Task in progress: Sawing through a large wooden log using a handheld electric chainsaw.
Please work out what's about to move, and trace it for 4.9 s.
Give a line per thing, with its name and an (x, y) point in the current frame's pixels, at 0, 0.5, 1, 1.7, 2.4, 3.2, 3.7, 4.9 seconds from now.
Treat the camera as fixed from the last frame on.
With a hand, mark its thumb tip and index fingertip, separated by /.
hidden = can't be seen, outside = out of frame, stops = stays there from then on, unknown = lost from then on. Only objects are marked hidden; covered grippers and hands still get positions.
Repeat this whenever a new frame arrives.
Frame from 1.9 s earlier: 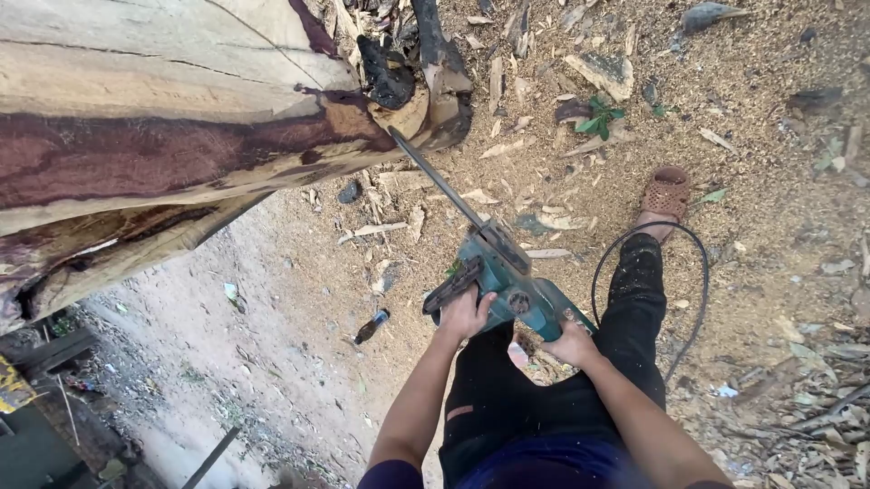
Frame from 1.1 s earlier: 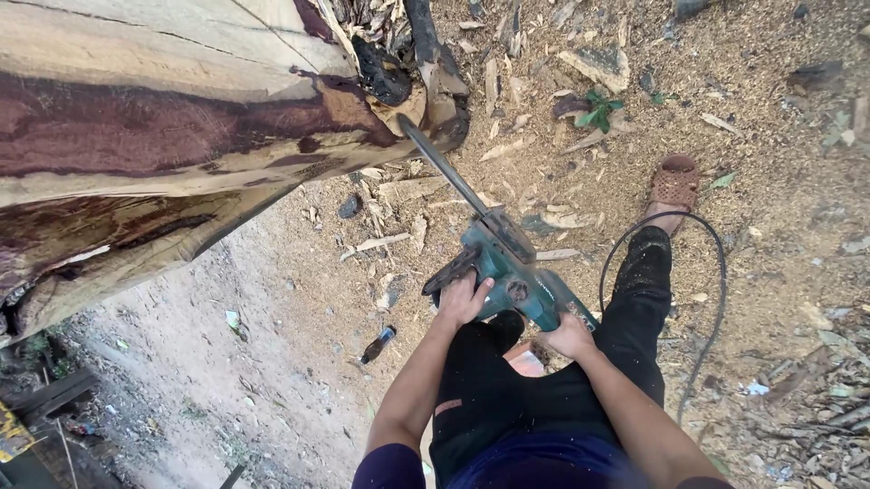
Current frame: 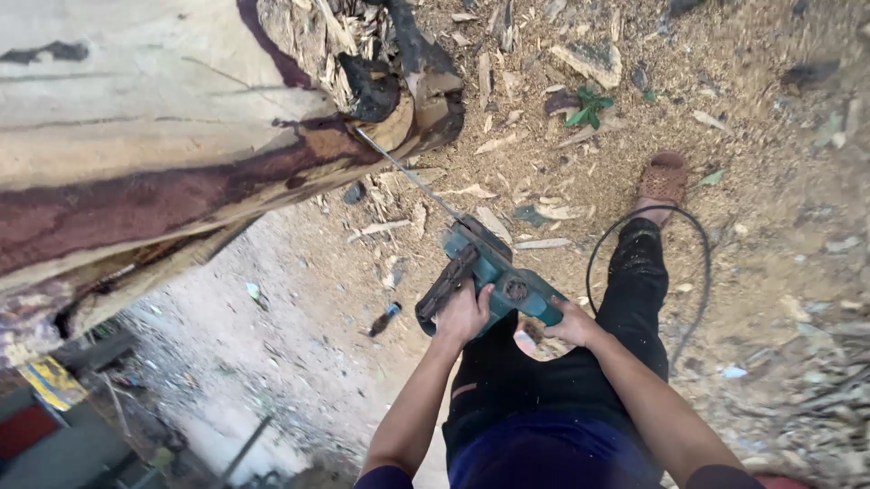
teal electric chainsaw: (485, 265) (503, 253) (506, 248) (504, 266) (499, 262) (506, 263) (508, 258) (474, 250)
left hand: (494, 290)/(477, 297) (518, 279)/(508, 287) (515, 284)/(506, 292) (513, 302)/(504, 306) (499, 295)/(492, 297) (500, 286)/(489, 295) (500, 279)/(491, 285) (461, 250)/(463, 259)
right hand: (538, 332)/(548, 304) (586, 329)/(588, 326) (586, 323)/(591, 322) (575, 346)/(578, 342) (561, 338)/(572, 330) (551, 338)/(569, 318) (550, 330)/(572, 314) (481, 324)/(516, 316)

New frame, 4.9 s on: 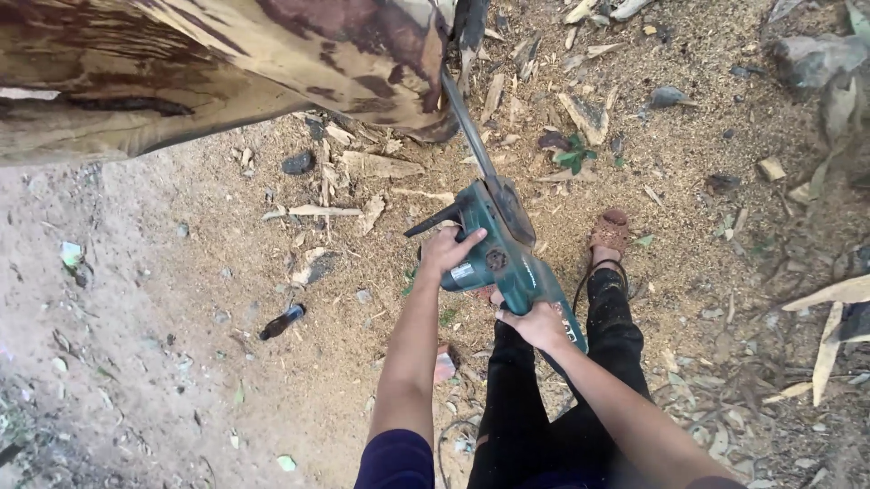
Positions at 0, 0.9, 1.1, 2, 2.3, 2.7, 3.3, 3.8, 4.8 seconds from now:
teal electric chainsaw: (495, 239) (576, 265) (609, 273) (519, 382) (495, 400) (455, 415) (437, 365) (462, 363) (602, 310)
left hand: (487, 234)/(470, 249) (562, 283)/(547, 281) (606, 296)/(583, 289) (521, 401)/(512, 406) (498, 419)/(496, 427) (456, 426)/(462, 423) (466, 389)/(464, 385) (471, 370)/(474, 374) (626, 346)/(627, 355)
right hand: (492, 316)/(517, 317) (632, 353)/(654, 323) (743, 383)/(767, 355) (862, 376)/(849, 382) outside (804, 369)/(795, 362) outside (845, 331)/(839, 328) outside

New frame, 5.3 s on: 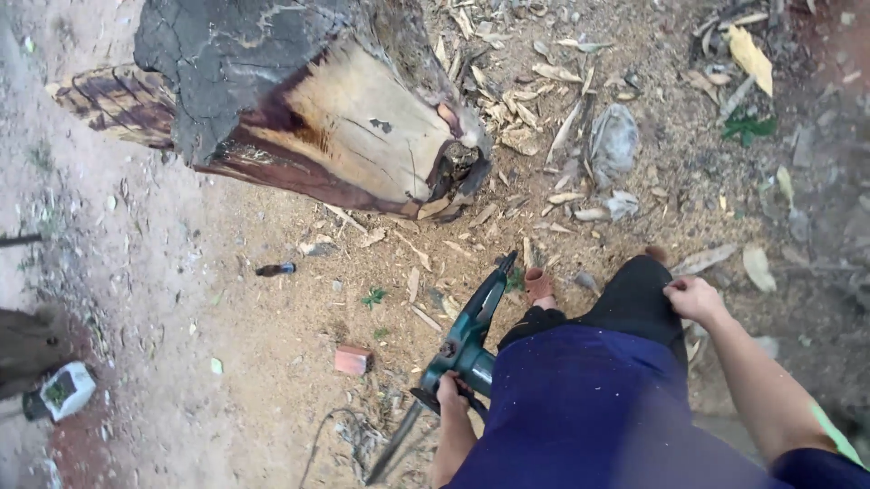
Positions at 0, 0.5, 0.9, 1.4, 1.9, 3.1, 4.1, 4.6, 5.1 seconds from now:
teal electric chainsaw: (455, 356) (535, 318) (582, 310) (596, 328) (590, 327) (594, 369) (614, 327) (569, 287) (590, 184)
left hand: (460, 374)/(455, 381) (543, 336)/(541, 342) (598, 322)/(599, 328) (616, 335)/(622, 342) (611, 336)/(615, 343) (609, 367)/(623, 375) (633, 338)/(636, 342) (579, 293)/(572, 315) (647, 171)/(602, 184)
right hand: (667, 290)/(664, 298) (804, 186)/(799, 194) (840, 123)/(833, 129) (787, 119)/(786, 121) (684, 79)/(688, 91) (376, 13)/(374, 19) (787, 182)/(810, 191) (715, 145)/(704, 130) (666, 230)/(658, 209)

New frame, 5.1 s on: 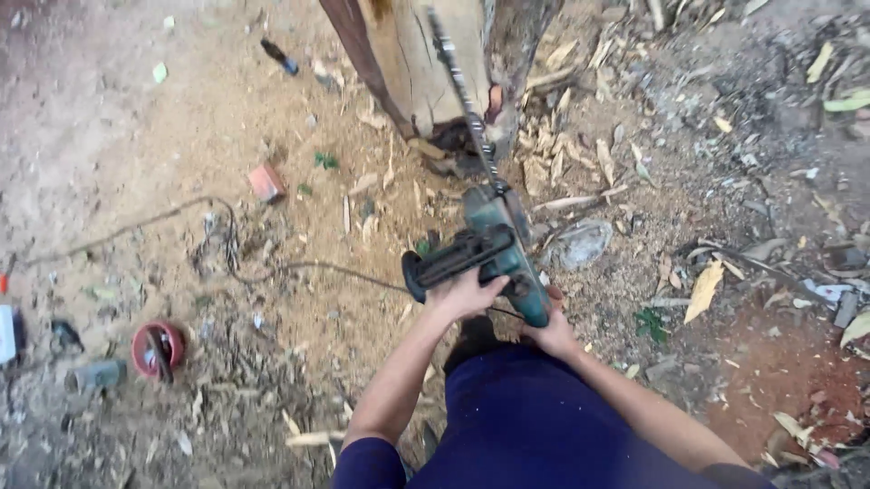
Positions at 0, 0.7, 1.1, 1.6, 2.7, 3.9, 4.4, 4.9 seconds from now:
teal electric chainsaw: (498, 247) (517, 256) (494, 242) (438, 223) (448, 231) (476, 223) stops
left hand: (507, 270)/(486, 251) (452, 260)/(457, 249) (432, 247)/(431, 243) (381, 226)/(381, 219) (399, 234)/(398, 226) (423, 242)/(422, 235) (435, 238)/(432, 234) (428, 246)/(425, 239)
right hand: (512, 320)/(525, 306) (500, 345)/(507, 336) (478, 320)/(488, 313) (427, 297)/(433, 294) (442, 308)/(444, 311) (484, 306)/(485, 311) (493, 304)/(495, 306) (489, 305)/(493, 308)

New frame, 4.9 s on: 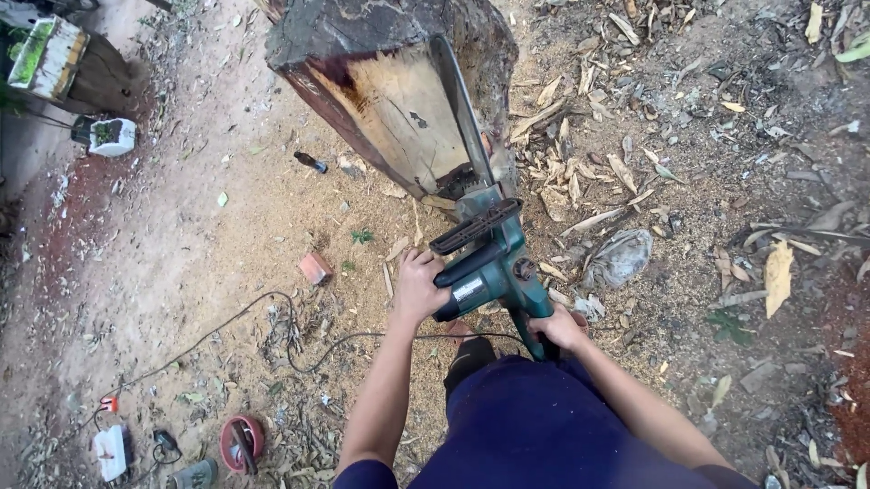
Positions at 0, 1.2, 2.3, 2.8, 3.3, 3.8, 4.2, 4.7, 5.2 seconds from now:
teal electric chainsaw: (492, 251) (495, 268) (578, 233) (578, 216) (629, 169) (621, 151) (610, 154) (612, 122) (610, 119)
left hand: (448, 282)/(444, 277) (448, 280)/(442, 281) (559, 234)/(540, 251) (568, 219)/(546, 240) (632, 172)/(606, 201) (636, 151)/(604, 158) (622, 156)/(592, 167) (623, 124)/(595, 136) (623, 126)/(595, 134)
right hand: (523, 329)/(529, 332) (520, 342)/(528, 346) (635, 296)/(645, 299) (646, 280)/(657, 281) (718, 209)/(722, 213) (690, 214)/(703, 218) (691, 210)/(701, 213) (688, 182)/(697, 185) (694, 178)/(705, 181)

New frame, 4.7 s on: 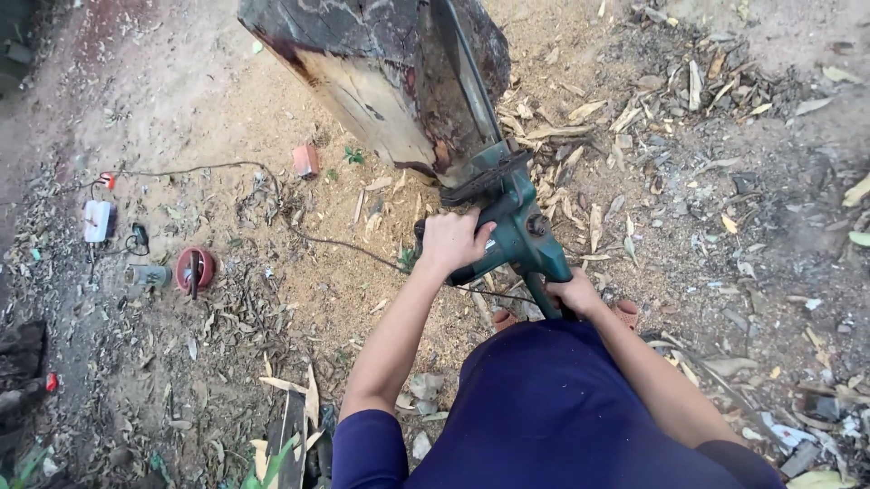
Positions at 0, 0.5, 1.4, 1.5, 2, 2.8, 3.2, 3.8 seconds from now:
teal electric chainsaw: (506, 215) (506, 211) (487, 246) (485, 244) (482, 255) (490, 270) (482, 260) (484, 249)
left hand: (490, 229)/(473, 223) (492, 230)/(478, 220) (473, 251)/(459, 251) (469, 251)/(457, 249) (469, 264)/(455, 260) (479, 286)/(459, 285) (472, 265)/(457, 263) (471, 252)/(454, 254)
right hand: (546, 293)/(549, 299) (549, 293)/(554, 300) (528, 316)/(536, 322) (527, 316)/(537, 323) (526, 329)/(531, 336) (532, 347)/(537, 353) (522, 333)/(530, 342) (526, 322)/(529, 329)

